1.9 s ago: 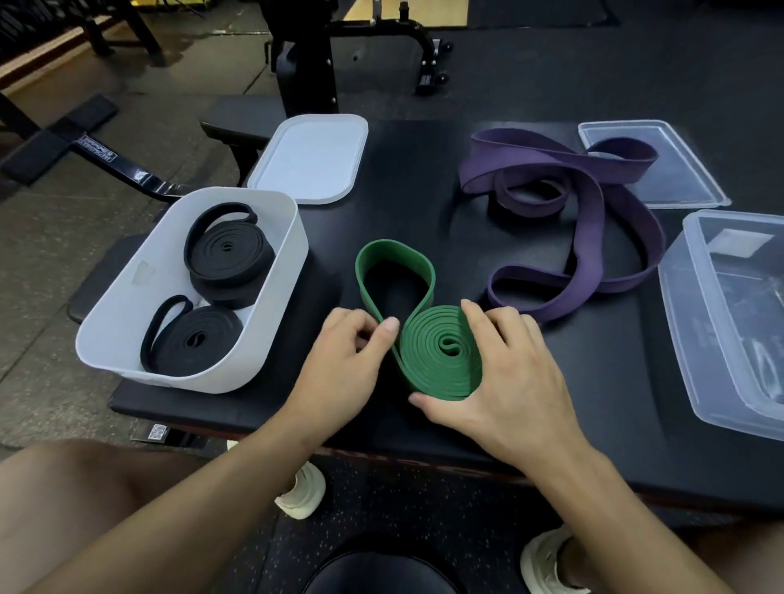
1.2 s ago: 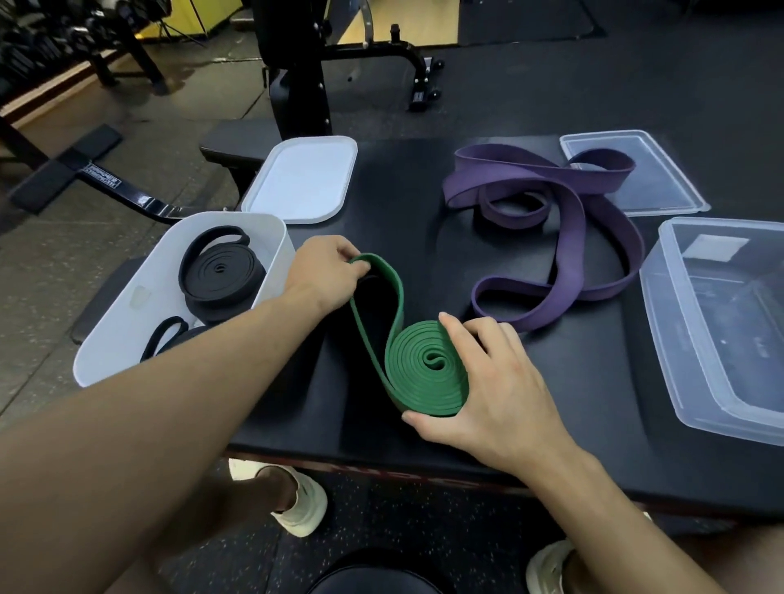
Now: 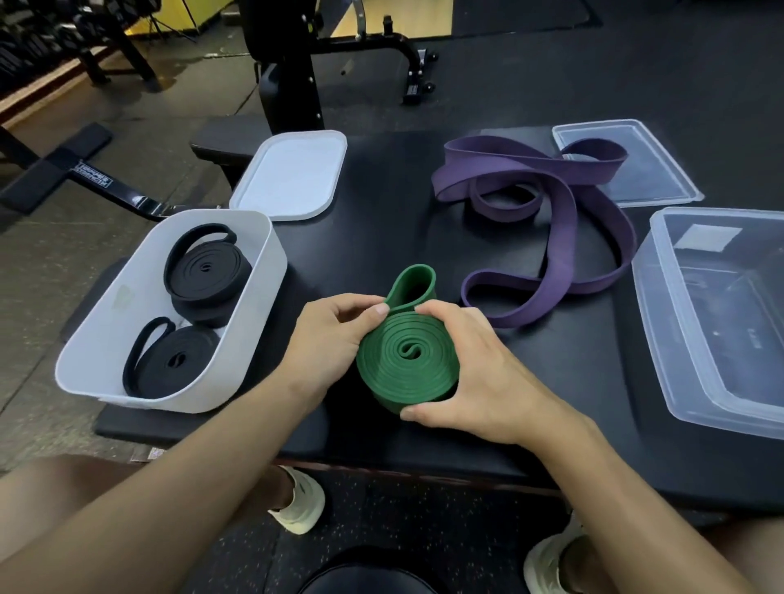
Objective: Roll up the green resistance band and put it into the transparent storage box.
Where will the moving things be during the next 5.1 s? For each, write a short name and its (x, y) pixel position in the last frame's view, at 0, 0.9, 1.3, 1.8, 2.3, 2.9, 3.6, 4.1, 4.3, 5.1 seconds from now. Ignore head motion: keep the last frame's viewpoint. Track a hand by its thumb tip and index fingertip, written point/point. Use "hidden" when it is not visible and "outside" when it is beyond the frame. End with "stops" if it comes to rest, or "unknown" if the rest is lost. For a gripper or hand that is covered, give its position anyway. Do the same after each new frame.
green resistance band: (408, 355) (392, 346) (386, 355) (389, 356) (392, 360) (597, 311) outside (737, 281) (729, 286) (741, 284)
left hand: (384, 310)/(388, 304) (347, 316)/(366, 310) (384, 327)/(388, 299) (391, 332)/(394, 306) (398, 335)/(397, 311) (575, 311)/(569, 232) (729, 306)/outside (700, 316)/(722, 247) (699, 314)/(738, 250) (712, 310)/(699, 252)
right hand: (404, 418)/(412, 308) (384, 410)/(407, 300) (384, 416)/(396, 310) (378, 428)/(407, 276) (377, 427)/(400, 305) (579, 418)/(610, 241) outside (724, 317)/(781, 260) (721, 319)/(770, 268) (717, 332)/(765, 255)

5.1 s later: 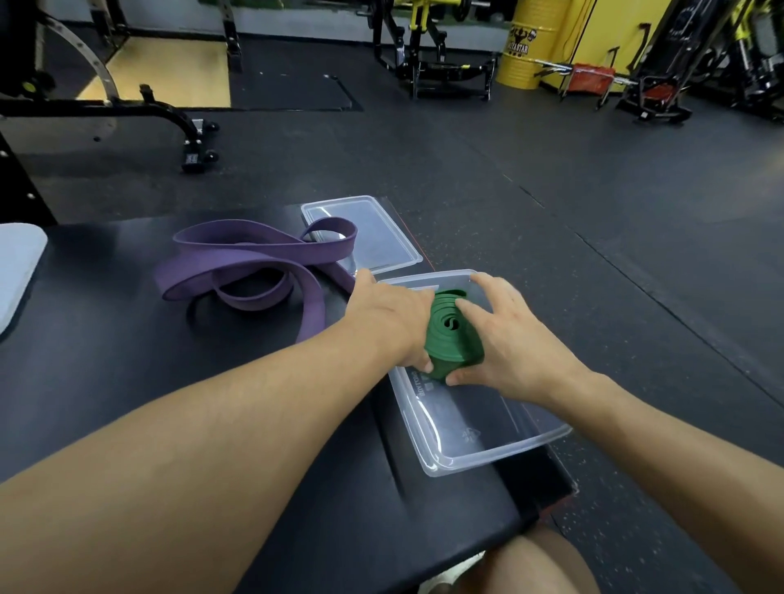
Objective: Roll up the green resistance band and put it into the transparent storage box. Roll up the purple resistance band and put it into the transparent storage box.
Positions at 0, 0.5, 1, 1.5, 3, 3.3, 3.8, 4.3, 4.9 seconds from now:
green resistance band: (452, 333) (452, 334) (427, 343) (452, 365) stops
purple resistance band: (260, 258) (260, 258) (228, 259) (263, 278) hidden hidden hidden hidden hidden
left hand: (437, 362)/(419, 313) (431, 368)/(424, 304) (329, 316)/(321, 276) (218, 435)/(212, 434) unknown
right hand: (443, 382)/(459, 307) (441, 385)/(459, 318) (442, 323)/(431, 302) (298, 411)/(260, 363) unknown

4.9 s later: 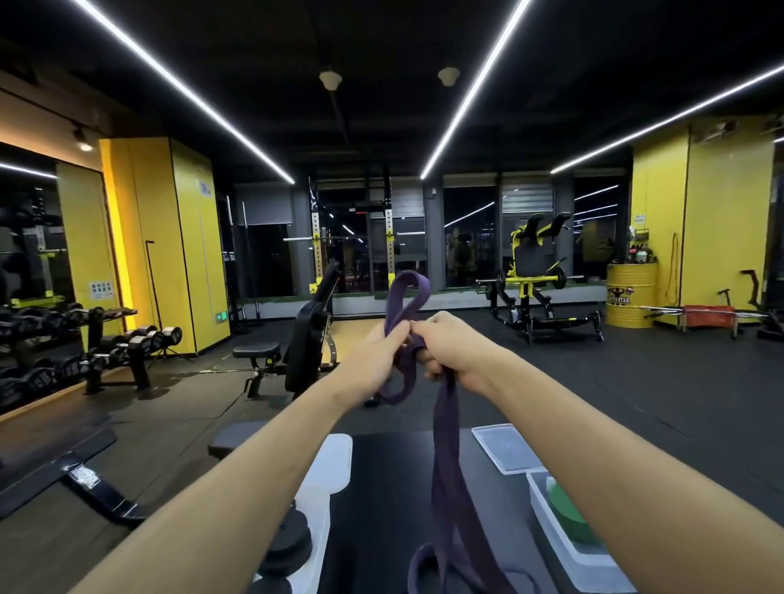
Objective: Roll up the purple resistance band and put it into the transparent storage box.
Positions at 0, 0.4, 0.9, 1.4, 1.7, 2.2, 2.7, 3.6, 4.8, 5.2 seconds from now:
purple resistance band: (445, 410) (441, 409) (436, 380) (419, 401) (439, 375) (446, 355) (435, 364) (402, 358) (419, 344) (415, 409)
left hand: (409, 318)/(417, 330) (409, 325)/(406, 347) (357, 292)/(363, 326) (350, 289)/(355, 323) (347, 292)/(358, 315) (365, 313)/(376, 334) (423, 331)/(431, 341) (358, 309)/(370, 326) (408, 331)/(404, 352) (428, 354)/(425, 357)
right hand: (410, 328)/(413, 342) (412, 334)/(406, 352) (435, 363)/(424, 405) (433, 372)/(422, 398) (431, 357)/(431, 369) (433, 337)/(438, 347) (422, 316)/(411, 323) (418, 361)/(396, 390) (423, 337)/(429, 347) (408, 342)/(408, 361)

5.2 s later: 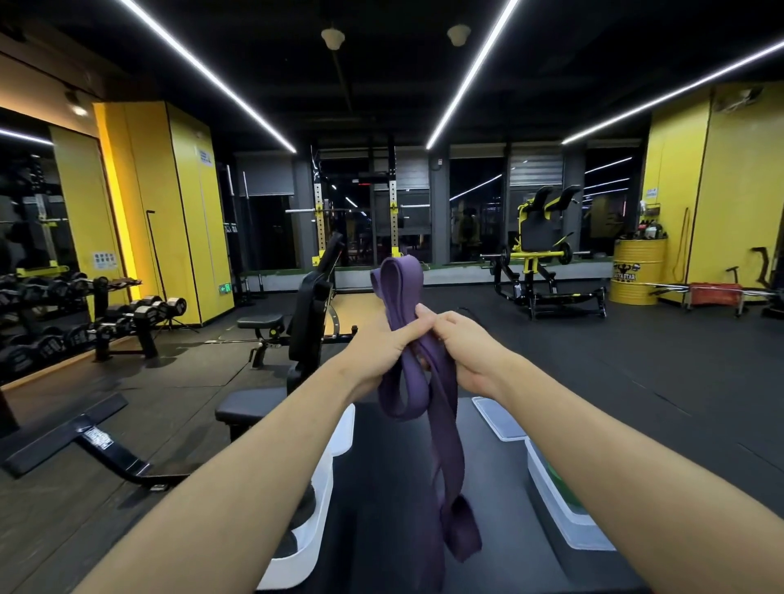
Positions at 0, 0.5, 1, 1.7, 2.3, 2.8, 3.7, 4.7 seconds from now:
purple resistance band: (419, 374) (398, 355) (390, 361) (376, 347) (387, 362) (379, 370) (351, 335) (317, 327)
left hand: (433, 319)/(429, 322) (385, 292)/(391, 298) (364, 305)/(368, 313) (342, 289)/(346, 297) (379, 340)/(374, 339) (408, 347)/(407, 348) (344, 295)/(346, 300) (282, 320)/(279, 329)
right hand: (413, 307)/(412, 327) (415, 391)/(408, 395) (418, 395)/(410, 396) (425, 413)/(418, 408) (420, 337)/(414, 338) (411, 333)/(408, 345) (399, 362)/(402, 386) (459, 346)/(458, 354)

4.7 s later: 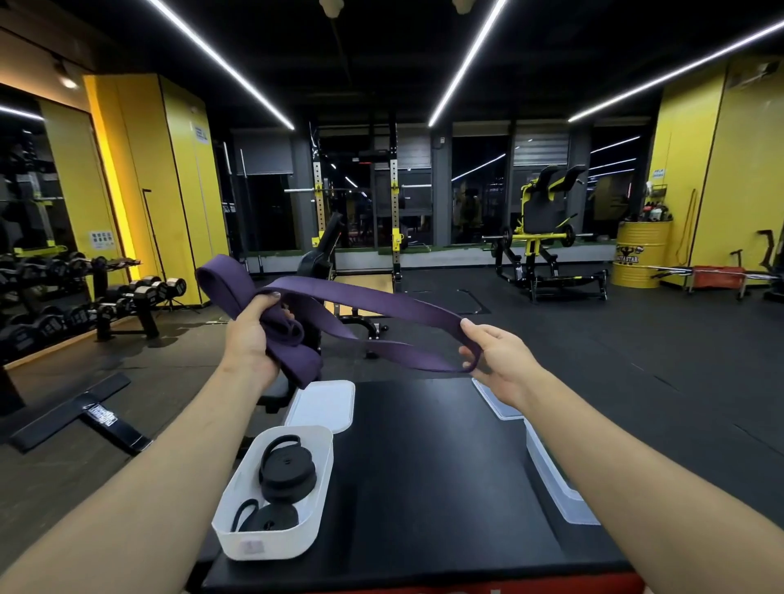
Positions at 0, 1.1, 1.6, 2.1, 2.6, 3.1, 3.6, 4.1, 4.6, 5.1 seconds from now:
purple resistance band: (316, 304) (331, 317) (327, 313) (331, 304) (335, 322) (330, 374) (347, 373) (373, 399) (383, 466) (379, 461)
left hand: (280, 296)/(277, 305) (283, 306)/(281, 313) (282, 304)/(281, 314) (297, 308)/(291, 317) (302, 309)/(307, 315) (299, 322)/(302, 324) (348, 290)/(342, 301) (384, 325)/(378, 333) (397, 390)/(381, 379) (419, 400)/(413, 397)
right hand: (461, 324)/(460, 332) (477, 345)/(483, 332) (479, 315)/(495, 326) (495, 314)/(498, 313) (508, 291)/(519, 320) (540, 338)/(546, 342) (437, 343)/(451, 355) (435, 331)/(454, 322) (450, 393)/(459, 389) (456, 430)/(458, 436)

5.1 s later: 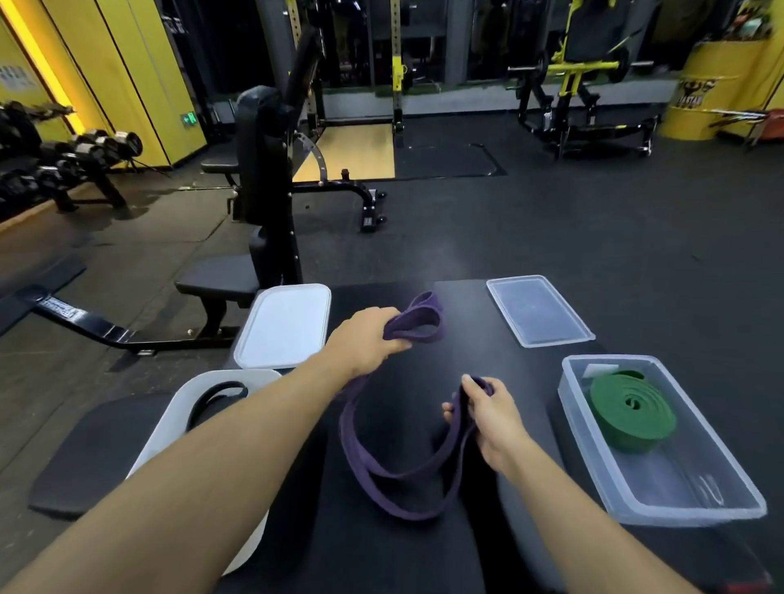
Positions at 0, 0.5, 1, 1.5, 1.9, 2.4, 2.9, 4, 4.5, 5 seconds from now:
purple resistance band: (350, 429) (379, 370) (372, 347) (396, 389) (391, 333) (379, 387) (378, 406) (375, 419) (376, 416) (371, 423)
left hand: (411, 344)/(401, 340) (414, 305)/(408, 300) (401, 287)/(406, 277) (395, 326)/(393, 308) (375, 375)/(392, 353) (349, 456)/(381, 421) (428, 485)/(431, 466) (443, 495)/(450, 486) (461, 481)/(457, 477) (460, 488)/(459, 481)
right hand: (463, 378)/(465, 386) (442, 345)/(442, 350) (437, 322)/(432, 330) (432, 326)/(429, 334) (438, 364)/(436, 370) (441, 415)/(443, 432) (453, 445)/(451, 454) (459, 491)/(454, 470) (466, 484)/(466, 476) (467, 501)/(458, 483)

